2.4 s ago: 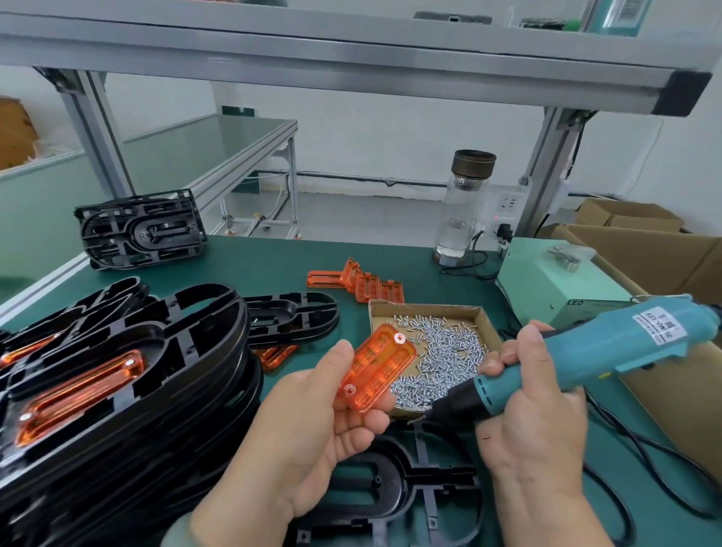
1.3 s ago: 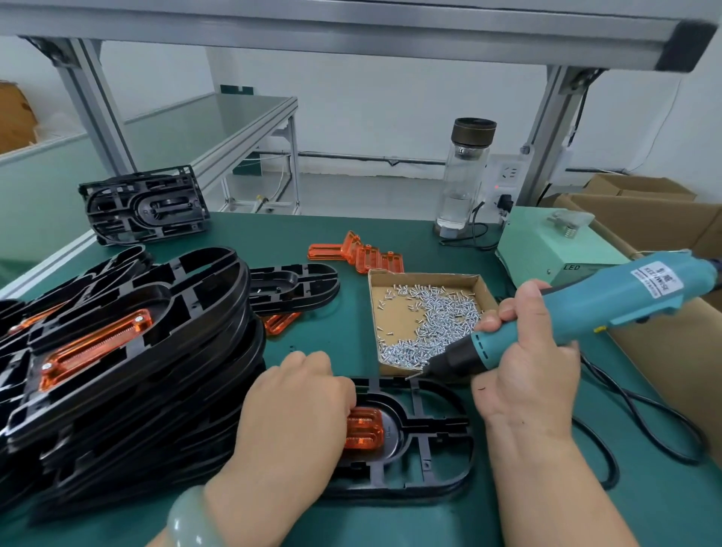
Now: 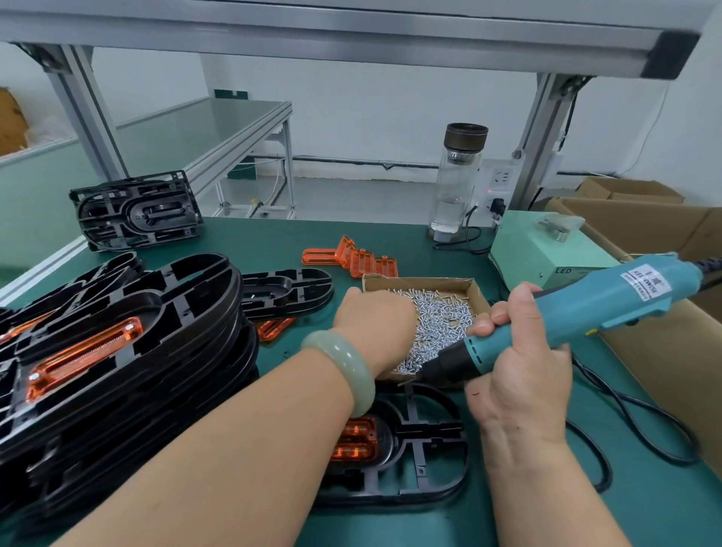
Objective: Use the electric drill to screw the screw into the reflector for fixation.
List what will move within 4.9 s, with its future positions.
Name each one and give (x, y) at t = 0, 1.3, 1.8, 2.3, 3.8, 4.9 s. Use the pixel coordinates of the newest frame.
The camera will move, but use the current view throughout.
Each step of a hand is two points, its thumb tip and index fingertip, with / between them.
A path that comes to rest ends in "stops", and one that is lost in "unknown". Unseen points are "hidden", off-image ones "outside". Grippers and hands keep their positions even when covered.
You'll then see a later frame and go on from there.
teal electric screwdriver: (570, 315) (540, 340) (529, 343) (531, 343) (513, 302) (470, 270)
small silver screw: hidden (370, 375) (379, 377) (381, 378) (376, 435) hidden
left hand: (396, 328)/(402, 333) (359, 367)/(370, 365) (371, 371)/(380, 374) (372, 367)/(379, 395) (360, 410)/(377, 400) (362, 411)/(377, 399)
right hand: (515, 282)/(520, 290) (529, 290)/(525, 306) (522, 290)/(515, 309) (517, 293)/(511, 309) (448, 300)/(455, 289) (385, 308)/(391, 282)

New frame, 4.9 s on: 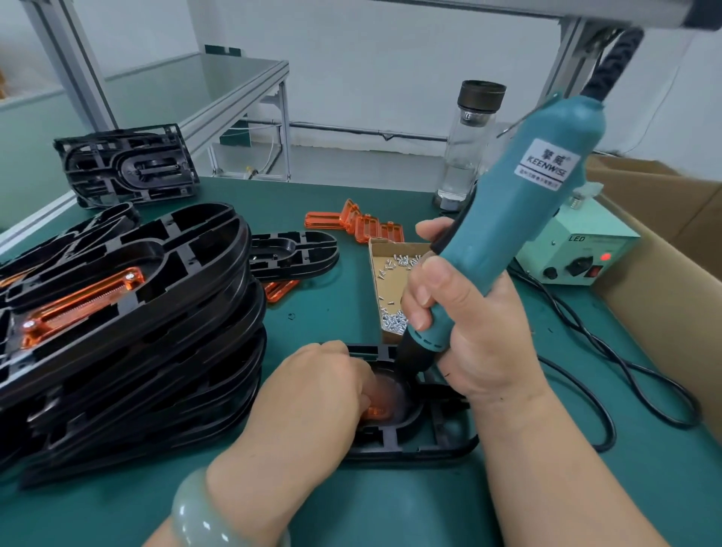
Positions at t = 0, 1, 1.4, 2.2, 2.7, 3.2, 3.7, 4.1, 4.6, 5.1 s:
teal electric screwdriver: (502, 220) (509, 228) (536, 241) (587, 259) (579, 261) (583, 267) (563, 292) (561, 297) stops
left hand: (371, 371)/(386, 361) (371, 372)/(383, 361) (372, 375)/(385, 362) (375, 324)/(386, 327) (400, 294)/(394, 293) (411, 283)/(412, 293) (365, 334)/(370, 321) (373, 331)/(387, 340) (374, 336)/(391, 342) (376, 339)/(393, 347)
right hand: (406, 261)/(415, 233) (401, 290)/(408, 263) (429, 287)/(430, 258) (517, 250)/(522, 233) (510, 252)/(515, 237) (515, 250)/(522, 238) (538, 250)/(538, 251) (549, 249)/(543, 258) (544, 250)/(540, 262) (541, 246)/(542, 269)

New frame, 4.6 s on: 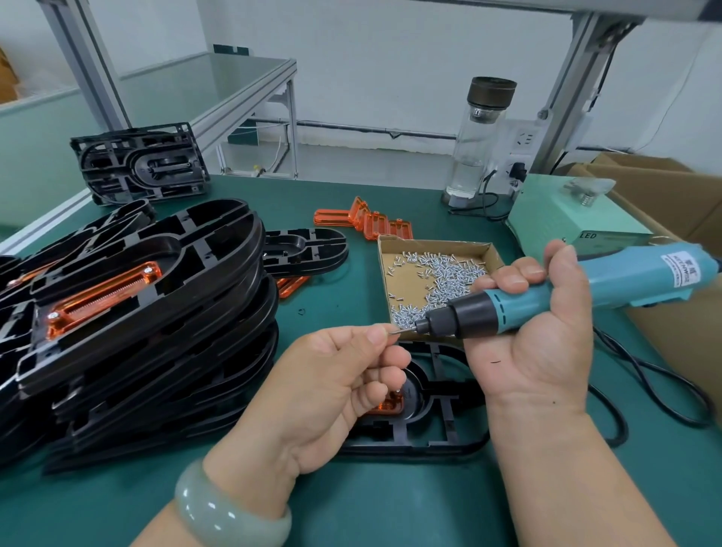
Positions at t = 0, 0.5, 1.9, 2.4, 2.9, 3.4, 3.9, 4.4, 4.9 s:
teal electric screwdriver: (573, 293) (571, 295) (573, 294) (579, 290) (586, 281) (573, 265) (550, 263) (542, 255) (524, 238)
orange reflector: (384, 403) (384, 403) (384, 403) (384, 403) (403, 406) (408, 411) stops
black plastic base: (395, 406) (395, 406) (395, 406) (396, 403) (427, 416) stops
small silver screw: (398, 391) (398, 391) (398, 391) (419, 399) (438, 406) (444, 406) stops
small silver screw: (396, 332) (395, 334) (397, 336) (399, 338) (397, 346) (393, 375) (387, 395) (382, 404) (377, 406)
left hand: (386, 330)/(402, 336) (387, 333)/(405, 341) (394, 340)/(402, 338) (406, 378)/(402, 321) (428, 427)/(396, 304) (421, 451)/(390, 316) (412, 447)/(384, 321) (410, 441)/(386, 320) (415, 441)/(387, 321)
right hand: (556, 245)/(552, 257) (553, 242)/(555, 264) (556, 245)/(557, 261) (559, 242)/(561, 257) (549, 242)/(556, 246) (504, 246)/(516, 241) (478, 258)/(483, 245) (454, 265)/(463, 252) (417, 281)/(423, 253)

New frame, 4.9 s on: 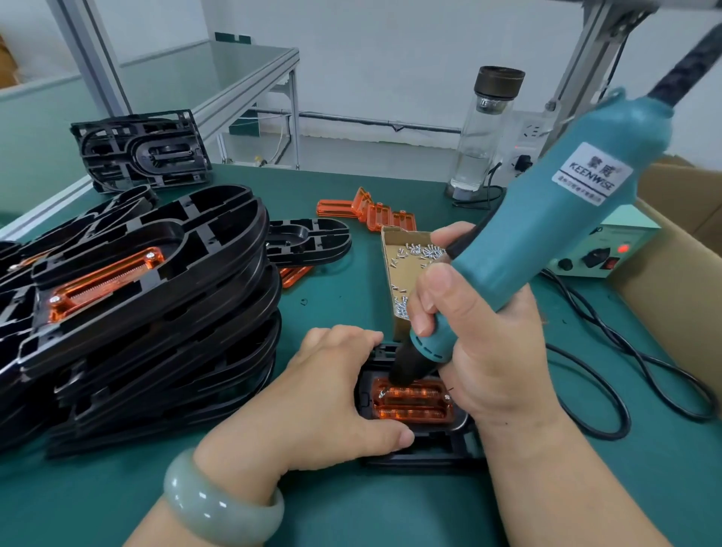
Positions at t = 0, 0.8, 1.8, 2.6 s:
teal electric screwdriver: (536, 226) (496, 207) (515, 223) (475, 235)
left hand: (418, 431)/(391, 312) (411, 427)/(406, 335) (411, 429)/(396, 325) (415, 429)/(404, 341)
right hand: (425, 269)/(431, 241) (390, 273)/(395, 246) (426, 262)/(413, 237) (373, 298)/(385, 276)

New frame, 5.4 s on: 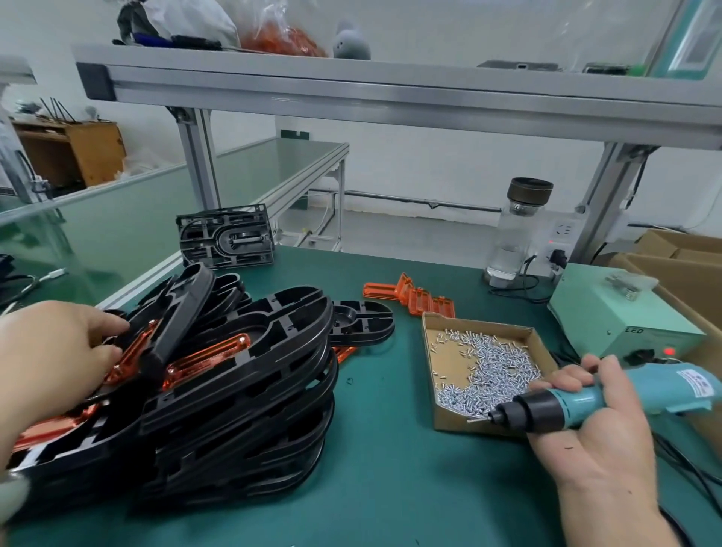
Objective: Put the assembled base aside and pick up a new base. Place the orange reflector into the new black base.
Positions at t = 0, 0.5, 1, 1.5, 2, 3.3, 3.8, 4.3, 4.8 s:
teal electric screwdriver: (615, 398) (613, 400) (616, 396) (615, 400) (613, 400) (653, 398) (641, 398) (627, 397) (618, 397)
black plastic base: (352, 323) (352, 323) (352, 323) (355, 315) (364, 320) (435, 500) (447, 476) (443, 483) (443, 483)
right hand: (622, 362)/(598, 358) (620, 360)/(597, 356) (616, 364)/(597, 362) (597, 352)/(594, 364) (593, 351)/(593, 367) (623, 348)/(628, 369) (615, 347)/(615, 365) (609, 349)/(610, 369) (605, 349)/(601, 365)

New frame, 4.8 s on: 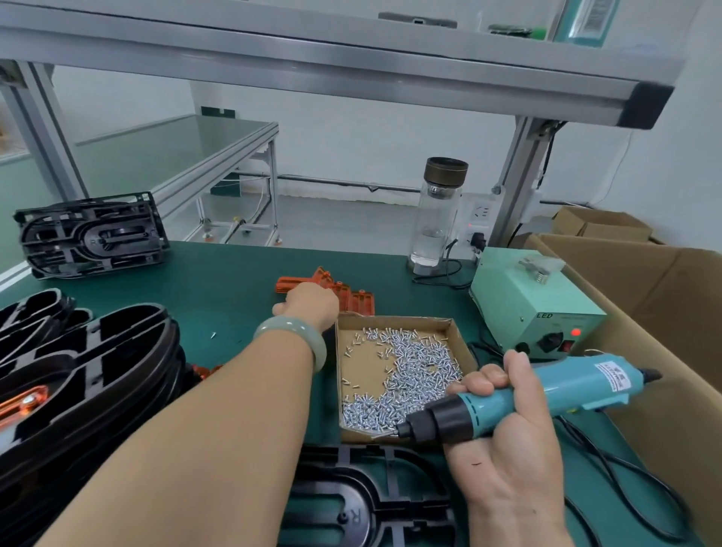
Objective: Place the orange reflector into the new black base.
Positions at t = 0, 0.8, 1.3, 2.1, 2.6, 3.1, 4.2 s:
orange reflector: (323, 281) (353, 372) (342, 415) (338, 431) (348, 433) (338, 442) (312, 525)
left hand: (312, 295)/(314, 301) (333, 388)/(327, 363) (320, 431)/(318, 387) (317, 459)/(314, 384) (324, 438)/(320, 390) (323, 434)/(331, 398) (297, 464)/(301, 462)
right hand: (514, 346)/(511, 364) (503, 346)/(506, 366) (496, 346)/(500, 364) (488, 348)/(494, 365) (489, 348)/(494, 364) (491, 347)/(494, 360) (495, 345)/(501, 364)

